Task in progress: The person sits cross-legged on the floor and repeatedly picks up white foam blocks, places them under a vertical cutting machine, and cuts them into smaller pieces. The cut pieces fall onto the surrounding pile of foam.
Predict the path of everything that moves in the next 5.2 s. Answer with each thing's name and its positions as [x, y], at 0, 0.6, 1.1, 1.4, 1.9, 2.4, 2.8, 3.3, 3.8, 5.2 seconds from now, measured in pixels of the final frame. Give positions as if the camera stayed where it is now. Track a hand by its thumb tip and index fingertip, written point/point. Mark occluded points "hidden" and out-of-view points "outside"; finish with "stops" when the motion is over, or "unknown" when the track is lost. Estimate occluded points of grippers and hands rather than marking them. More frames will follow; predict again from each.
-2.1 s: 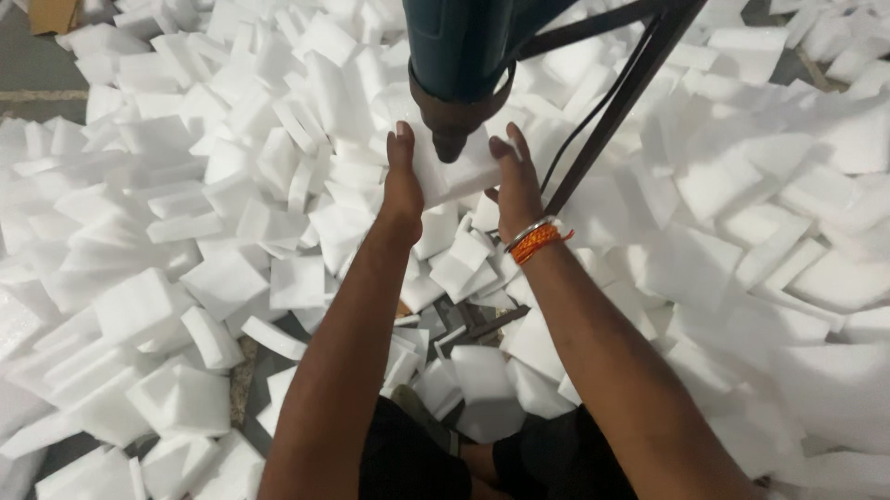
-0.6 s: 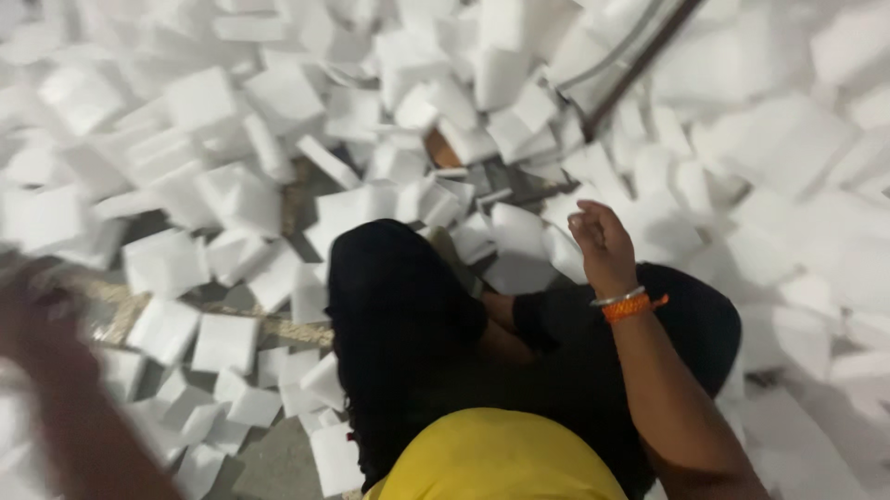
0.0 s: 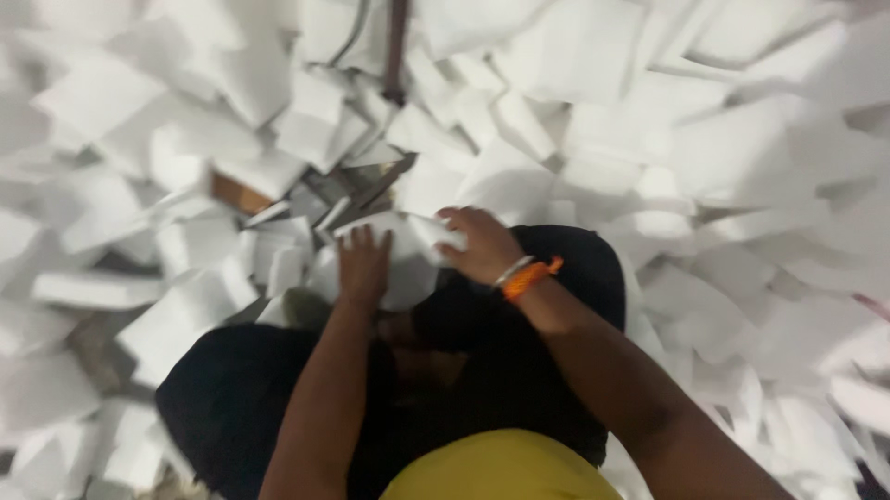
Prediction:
flat white foam square: [396, 258] [300, 215] [336, 272] [392, 305] [375, 274] [373, 261] [352, 286] [344, 304] [355, 317] [275, 138]
L-shaped white foam piece: hidden hidden hidden hidden hidden outside [532, 171] [425, 266] [415, 294] [347, 104]
left hand: [378, 265]/[389, 228] [301, 247]/[271, 219] [339, 297]/[301, 271] [371, 319]/[369, 289] [360, 277]/[349, 262] [362, 263]/[351, 256] [346, 291]/[332, 269] [355, 311]/[316, 287] [360, 312]/[331, 270] [239, 121]/[267, 99]
right hand: [437, 245]/[438, 212] [436, 216]/[454, 160] [395, 230]/[383, 219] [409, 280]/[400, 239] outside outside [529, 248]/[534, 197] [456, 280]/[461, 237] [433, 307]/[452, 245] [379, 85]/[358, 45]

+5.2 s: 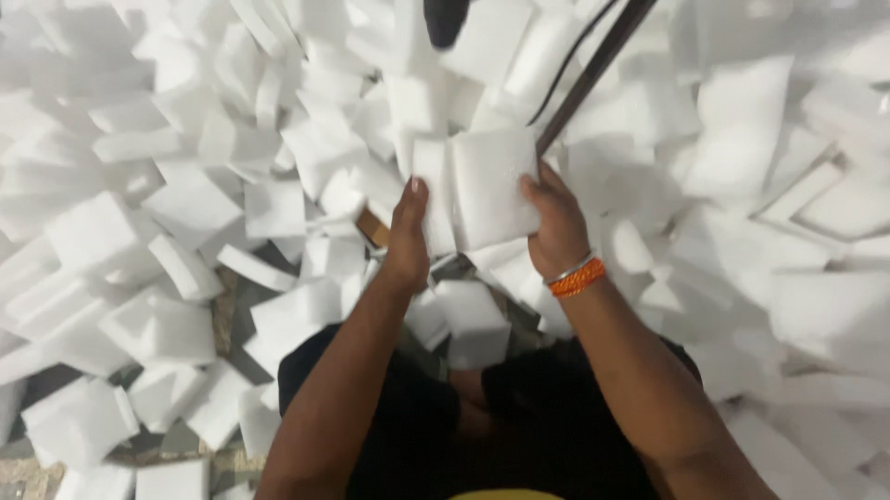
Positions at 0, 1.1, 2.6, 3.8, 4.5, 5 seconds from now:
flat white foam square: [434, 197] [430, 133] [449, 245] [429, 62] [452, 191] [466, 297]
L-shaped white foam piece: [495, 187] [487, 120] [509, 233] [501, 33] [509, 179] [519, 274]
left hand: [417, 180]/[433, 169] [412, 118]/[410, 73] [455, 256]/[425, 207] [383, 17]/[411, 8] [441, 194]/[431, 150] [479, 328]/[435, 250]
right hand: [524, 180]/[515, 149] [519, 114]/[520, 73] [531, 248]/[540, 187] [518, 19]/outside [526, 194]/[541, 143] [581, 246]/[555, 217]

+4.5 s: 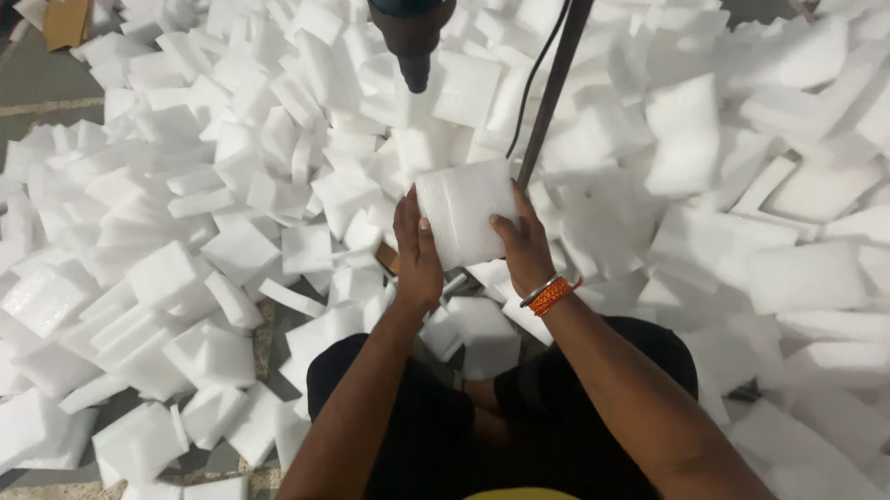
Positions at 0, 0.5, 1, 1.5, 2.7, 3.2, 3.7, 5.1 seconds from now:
flat white foam square: [432, 222] [449, 309] [426, 297] [417, 271] [389, 171] [232, 382] hidden hidden
L-shaped white foam piece: [480, 211] [496, 289] [482, 287] [468, 264] [429, 149] [289, 364] hidden hidden
left hand: [422, 223]/[415, 192] [458, 331]/[424, 275] [433, 322]/[407, 251] [412, 254]/[396, 242] [380, 158]/[382, 148] [214, 392]/[209, 402] outside [512, 397]/[522, 357]
right hand: [494, 221]/[505, 182] [542, 258]/[525, 242] [500, 276]/[488, 256] [519, 251]/[499, 243] [448, 158]/[455, 136] [485, 295]/[482, 294] [491, 276]/[488, 277] [507, 320]/[513, 309]

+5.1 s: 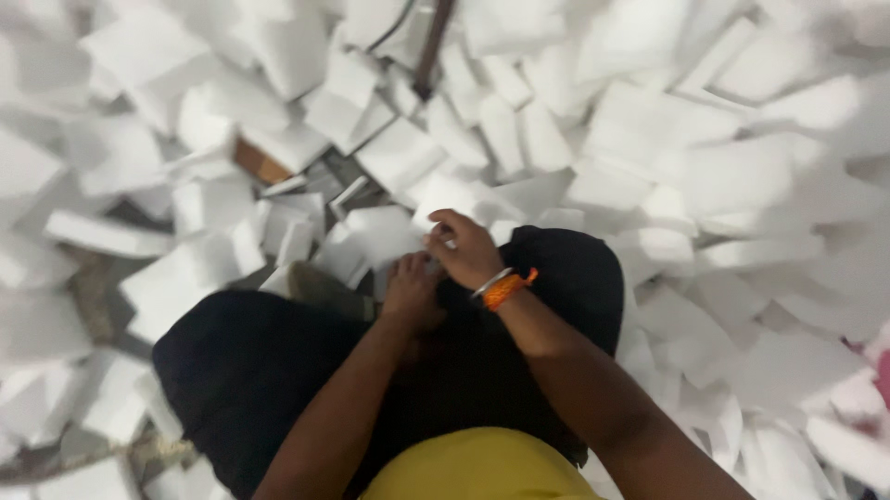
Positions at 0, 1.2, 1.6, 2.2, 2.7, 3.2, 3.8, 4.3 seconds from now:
flat white foam square: [387, 243] [358, 239] [349, 230] [335, 267] [336, 265] [334, 218] outside outside
L-shaped white foam piece: hidden [541, 90] [538, 117] [399, 252] [404, 249] [401, 204] outside outside
left hand: [437, 312]/[445, 267] [366, 254]/[327, 223] [344, 230]/[322, 211] [333, 267]/[334, 223] [345, 256]/[322, 189] [336, 204]/[323, 171] outside outside
right hand: [427, 240]/[432, 222] [533, 114]/[571, 76] [544, 137]/[564, 117] [429, 256]/[449, 200] [438, 252]/[448, 196] [435, 194]/[437, 148] outside outside

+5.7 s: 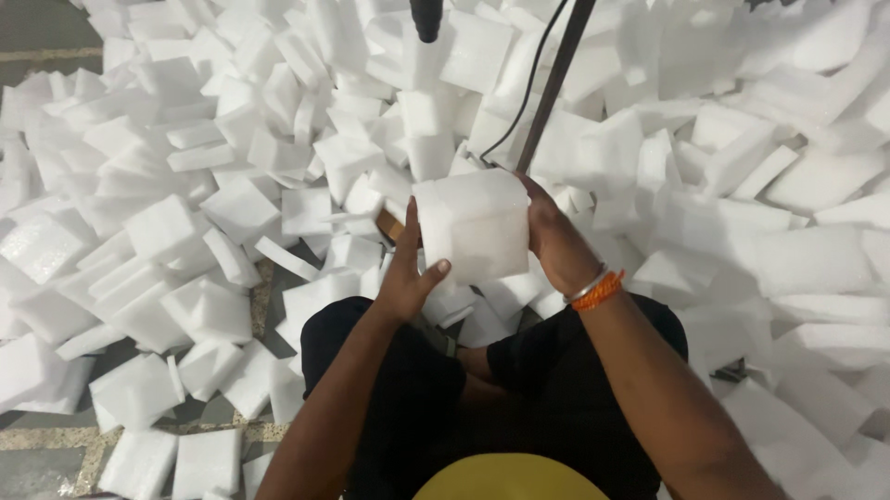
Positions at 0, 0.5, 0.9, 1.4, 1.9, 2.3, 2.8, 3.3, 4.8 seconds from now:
flat white foam square: [435, 233] [432, 203] [422, 118] [416, 48] [424, 148] [433, 219] [437, 246] [420, 162] [378, 223]
L-shaped white foam piece: [487, 225] [483, 192] [470, 107] [476, 40] [471, 139] [480, 217] [492, 244] [477, 166] [433, 213]
left hand: [449, 264]/[411, 198] [431, 205]/[413, 169] [415, 107]/[400, 85] [383, 14]/outside [408, 139]/[403, 114] [423, 213]/[412, 180] [414, 236]/[430, 243] [421, 168]/[401, 120] [413, 256]/[376, 213]
right hand: [528, 201]/[505, 177] [508, 180]/[498, 157] [498, 93]/[486, 80] outside [483, 128]/[487, 105] [494, 207]/[491, 191] [512, 230]/[526, 187] [505, 144]/[499, 129] [452, 264]/[470, 193]

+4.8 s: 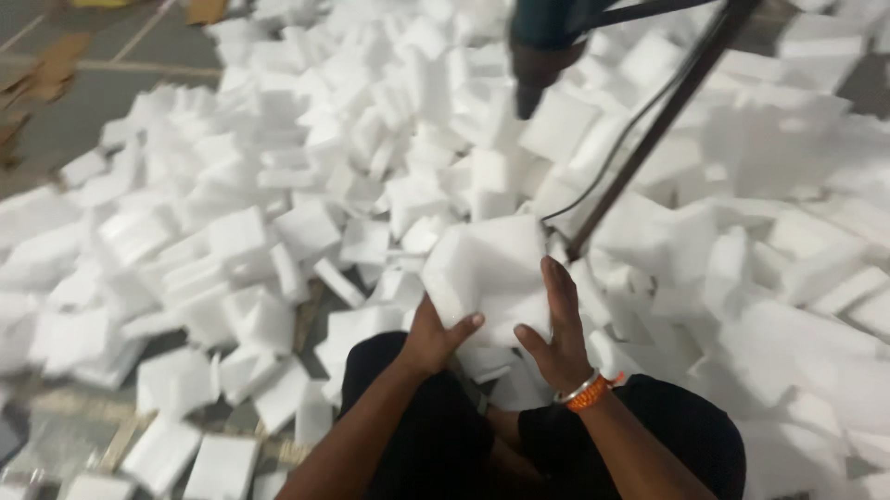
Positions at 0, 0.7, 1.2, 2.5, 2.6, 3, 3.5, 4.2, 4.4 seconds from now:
flat white foam square: hidden hidden [536, 352] [524, 346] [510, 345] [513, 360] [520, 363] [519, 349] [510, 335]
L-shaped white foam piece: hidden hidden hidden hidden hidden hidden [848, 306] [820, 279] [705, 312]
left hand: [483, 314]/[450, 263] outside [416, 333]/[410, 315] [526, 348]/[508, 327] [515, 347]/[493, 330] [515, 357]/[493, 340] [521, 360]/[501, 338] [515, 348]/[499, 323] [503, 339]/[485, 317]
right hand: [522, 329]/[547, 260] [555, 308]/[559, 292] [567, 373]/[571, 358] [608, 318]/[625, 304] [645, 314]/[657, 298] [712, 323]/[759, 280] [762, 301]/[842, 282] [796, 303]/[847, 301] [745, 325]/[764, 306]

